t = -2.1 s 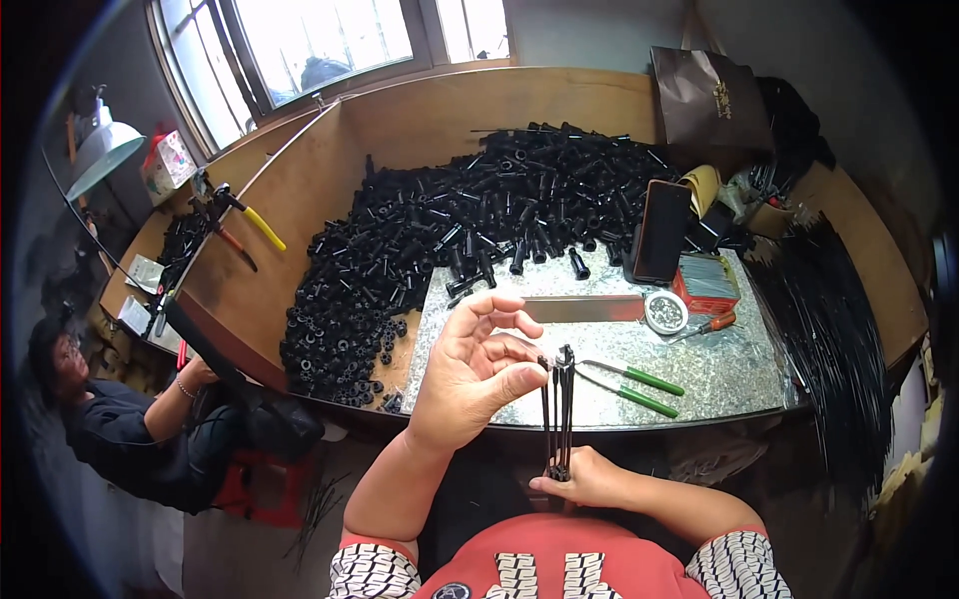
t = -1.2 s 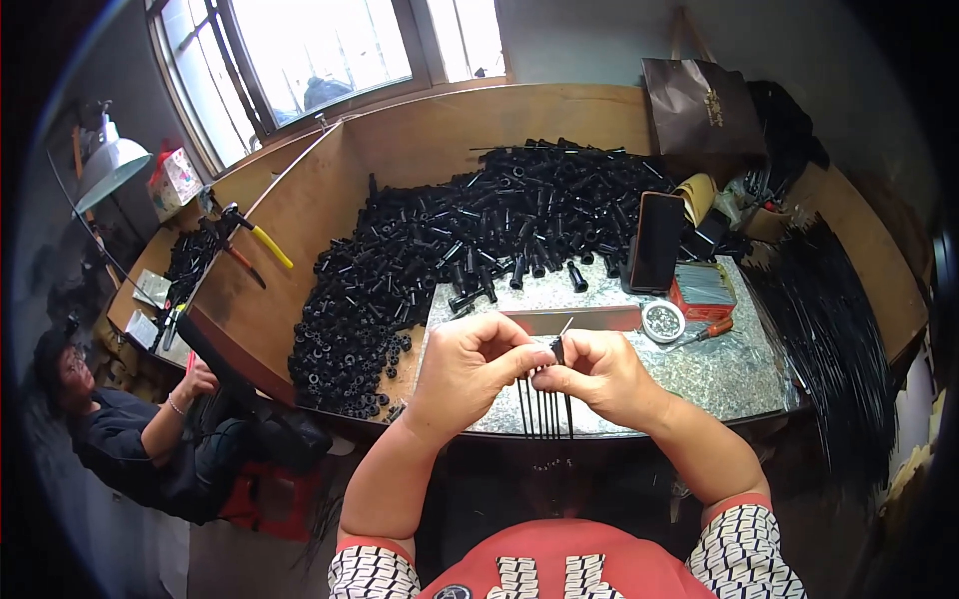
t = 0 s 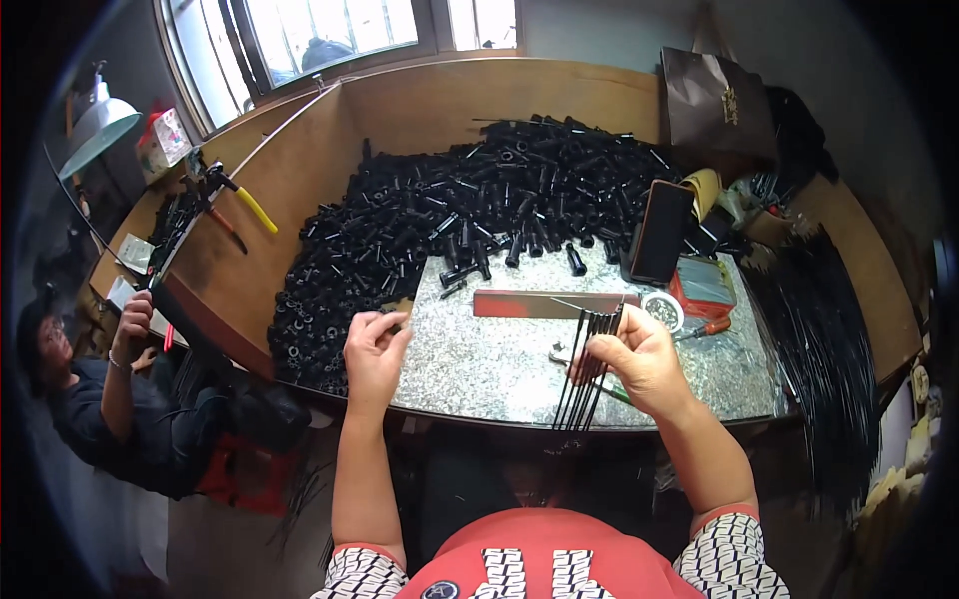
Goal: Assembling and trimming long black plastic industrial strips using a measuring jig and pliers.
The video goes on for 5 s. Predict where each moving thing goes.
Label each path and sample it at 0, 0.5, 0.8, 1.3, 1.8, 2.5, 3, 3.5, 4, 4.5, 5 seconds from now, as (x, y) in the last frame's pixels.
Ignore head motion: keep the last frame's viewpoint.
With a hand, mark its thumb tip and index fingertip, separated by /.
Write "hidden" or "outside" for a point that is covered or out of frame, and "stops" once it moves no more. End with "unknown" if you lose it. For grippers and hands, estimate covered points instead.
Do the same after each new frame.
wired bundle of black umbrella ribs: (581, 386) (544, 420) (546, 419) (537, 426) (535, 420) (537, 422) (523, 446) (527, 447) (532, 408) (495, 402) (479, 409)
round black plastic hub: hidden (511, 328) (520, 335) (514, 343) (515, 341) (517, 346) (509, 391) (515, 390) (500, 326) (468, 350) (452, 369)
left hand: (407, 334)/(403, 317) (502, 345)/(510, 311) (508, 356)/(513, 320) (511, 364)/(512, 332) (500, 353)/(509, 330) (501, 356)/(520, 325) (485, 398)/(514, 371) (495, 401)/(523, 377) (492, 340)/(498, 306) (475, 367)/(475, 335) (467, 378)/(461, 352)
right hand: (594, 339)/(590, 334) (543, 374)/(543, 367) (543, 369)/(543, 362) (526, 378)/(522, 364) (527, 367)/(518, 367) (526, 368)/(521, 385) (515, 412)/(509, 415) (521, 408)/(520, 419) (510, 365)/(516, 365) (480, 389)/(482, 389) (462, 397)/(479, 402)

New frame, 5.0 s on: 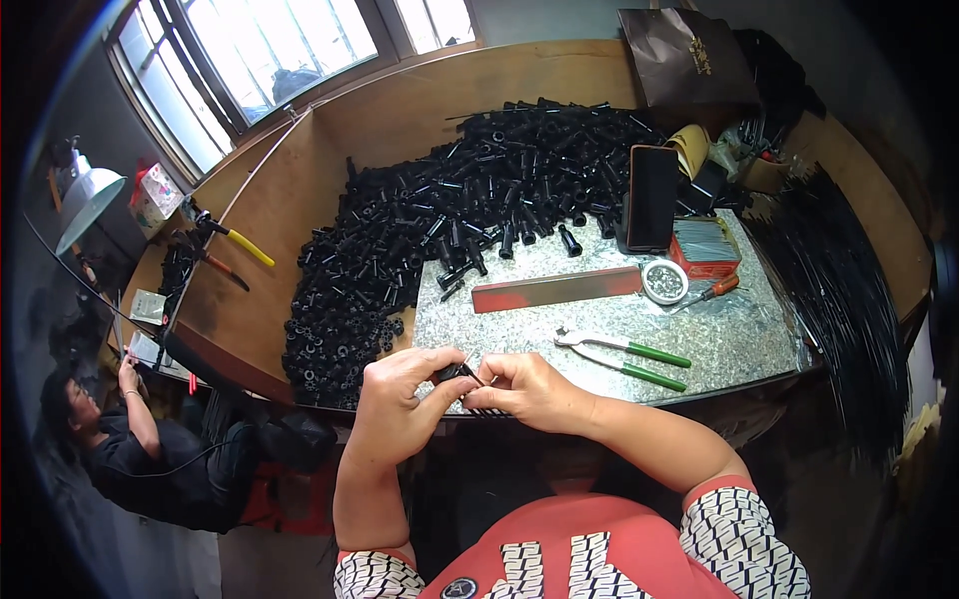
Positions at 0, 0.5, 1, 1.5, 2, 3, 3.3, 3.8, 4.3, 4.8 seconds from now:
wired bundle of black umbrella ribs: (482, 407) (454, 395) (448, 401) hidden hidden hidden hidden hidden hidden hidden
round black plastic hub: (448, 373) (441, 376) (438, 384) (447, 386) (456, 396) (492, 413) (495, 428) (502, 420) (495, 433) (490, 439)
green-handled pliers: (619, 356) (619, 356) (619, 356) (598, 360) (584, 339) (552, 391) (558, 418) (563, 406) (561, 433) (558, 441)
left hand: (464, 379)/(454, 354) (474, 368)/(428, 329) (453, 371)/(418, 342) (464, 377)/(439, 358) (480, 389)/(469, 393) (547, 413)/(516, 392) (552, 441)/(520, 407) (559, 433)/(528, 406) (534, 464)/(520, 416) (538, 476)/(525, 428)
right hand: (466, 397)/(485, 400) (470, 395)/(485, 394) (481, 422)/(493, 402) (635, 369)/(651, 351) (625, 362)/(640, 356) (602, 378)/(612, 365) (609, 421)/(624, 404) (619, 392)/(632, 395) (608, 443)/(622, 423) (612, 475)/(612, 430)

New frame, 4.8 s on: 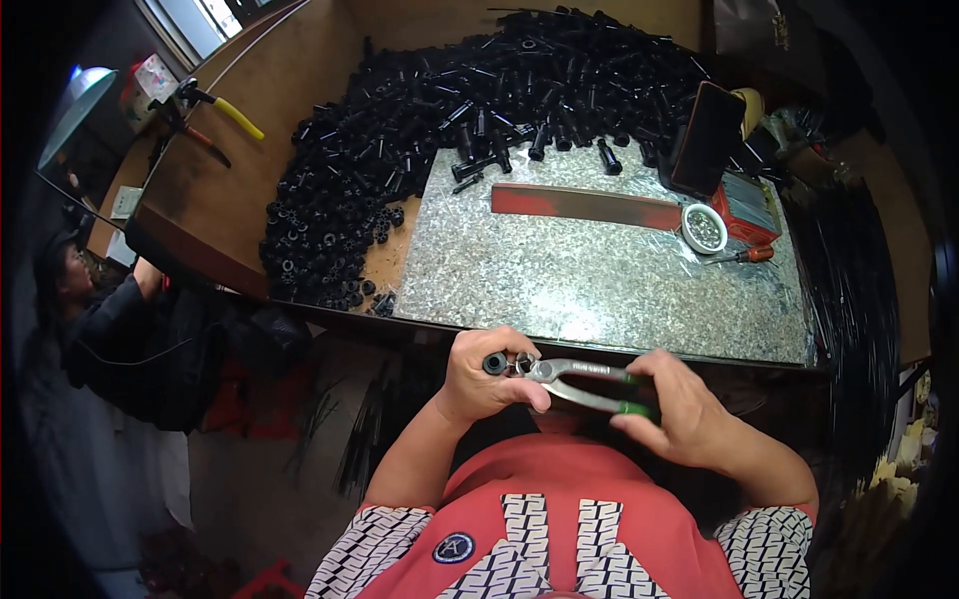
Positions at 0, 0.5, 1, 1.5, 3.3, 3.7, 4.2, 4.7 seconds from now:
round black plastic hub: (494, 364) (515, 371) (516, 370) stops
green-handled pliers: (596, 386) (600, 397) (596, 392) (605, 378) (674, 246) (598, 354) (611, 354) (612, 363)
left hand: (548, 419)/(535, 356) (559, 437)/(552, 369) (561, 426)/(559, 355) (573, 403)/(557, 339) (585, 396)/(542, 317) (594, 398)/(550, 317) (592, 406)/(550, 315) (587, 409)/(542, 313)
right hand: (621, 428)/(632, 377) (634, 432)/(622, 378) (627, 417)/(605, 385) (616, 395)/(632, 377) (651, 269)/(653, 270) (550, 376)/(552, 360) (554, 373)/(553, 367) (551, 376)/(549, 368)

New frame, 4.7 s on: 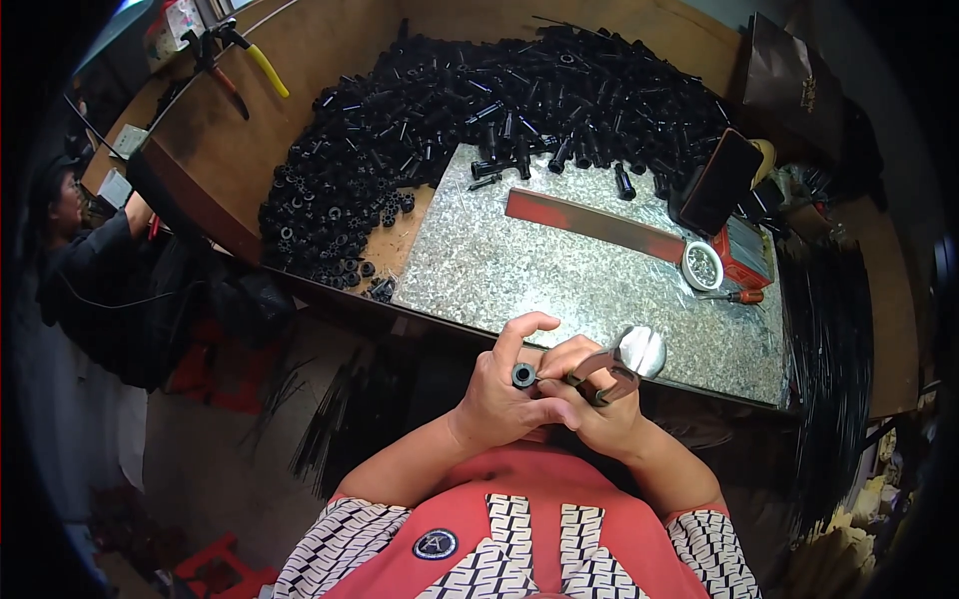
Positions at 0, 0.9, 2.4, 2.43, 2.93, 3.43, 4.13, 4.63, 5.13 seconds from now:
round black plastic hub: (523, 374) (453, 342) (482, 368) (481, 367) (419, 332) hidden hidden hidden hidden
green-handled pliers: (602, 380) (580, 382) (588, 406) (588, 406) (627, 361) (707, 333) stops
left hand: (582, 421)/(549, 322) (514, 389)/(482, 291) (546, 412)/(523, 322) (545, 406)/(524, 323) (424, 328)/(421, 261) (85, 375)/(127, 264) (412, 337)/(398, 326) (437, 351)/(420, 331) (432, 359)/(422, 327)
right hand: (548, 385)/(548, 376) (597, 408)/(589, 350) (617, 422)/(594, 373) (615, 422)/(592, 374) (627, 400)/(634, 339) (788, 384)/(807, 358) (797, 398)/(805, 396) (813, 384)/(821, 383) (827, 397)/(826, 400)

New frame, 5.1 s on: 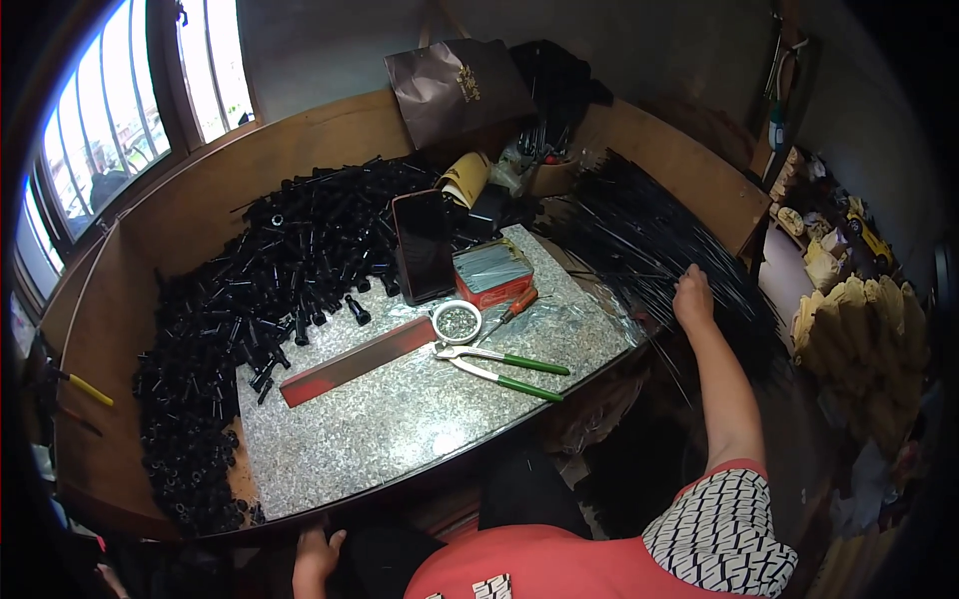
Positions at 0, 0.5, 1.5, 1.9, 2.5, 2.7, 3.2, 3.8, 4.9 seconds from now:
loose bundle of black umbrella ribs: hidden hidden (674, 263) (624, 244) (705, 195) (680, 172) (415, 256) (286, 376) (346, 437)
left hand: (344, 533)/(321, 515) (353, 527)/(328, 508) (358, 532)/(334, 507) (357, 539)/(331, 510) (361, 526)/(337, 506) (379, 525)/(358, 510) (381, 422)/(280, 351) (242, 360)/(227, 339) (365, 450)/(374, 406)
right hand: (680, 285)/(681, 287) (619, 286)/(626, 290) (670, 265)/(676, 268) (623, 248)/(626, 249) (726, 206)/(724, 203) (698, 190)/(695, 178) (514, 251)/(502, 231) (366, 400)/(368, 381) (436, 501)/(446, 500)

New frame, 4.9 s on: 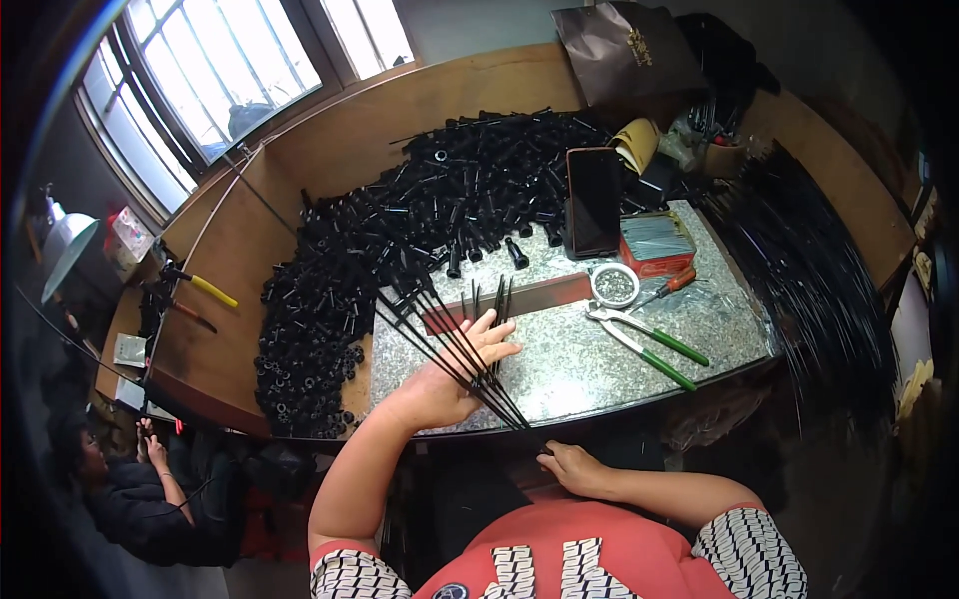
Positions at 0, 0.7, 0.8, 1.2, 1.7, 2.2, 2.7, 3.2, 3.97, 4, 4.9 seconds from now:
loose bundle of black umbrella ribs: (477, 374) (516, 378) (515, 377) (512, 346) (511, 360) (521, 372) (521, 364) (525, 365) stops
single black umbrella rib: (292, 232) (439, 460) (439, 460) (482, 436) (476, 387) (453, 378) (476, 302) (527, 202) (545, 138) (547, 138) (548, 121)
left hand: (494, 391)/(517, 350) (542, 444)/(535, 375) (541, 443)/(533, 375) (539, 431)/(535, 363) (544, 437)/(519, 352) (547, 436)/(496, 352) (548, 435)/(495, 356) (551, 432)/(508, 351) (547, 433)/(534, 370) (548, 433)/(537, 370) (557, 435)/(560, 394)
right hand: (540, 457)/(549, 460) (572, 464)/(574, 456) (574, 463)/(581, 464) (462, 474)/(434, 395) (440, 425)/(431, 417) (456, 306)/(465, 304) (460, 117)/(483, 140) outside (761, 45)/(746, 48) (759, 48)/(745, 51) (735, 47)/(717, 54)

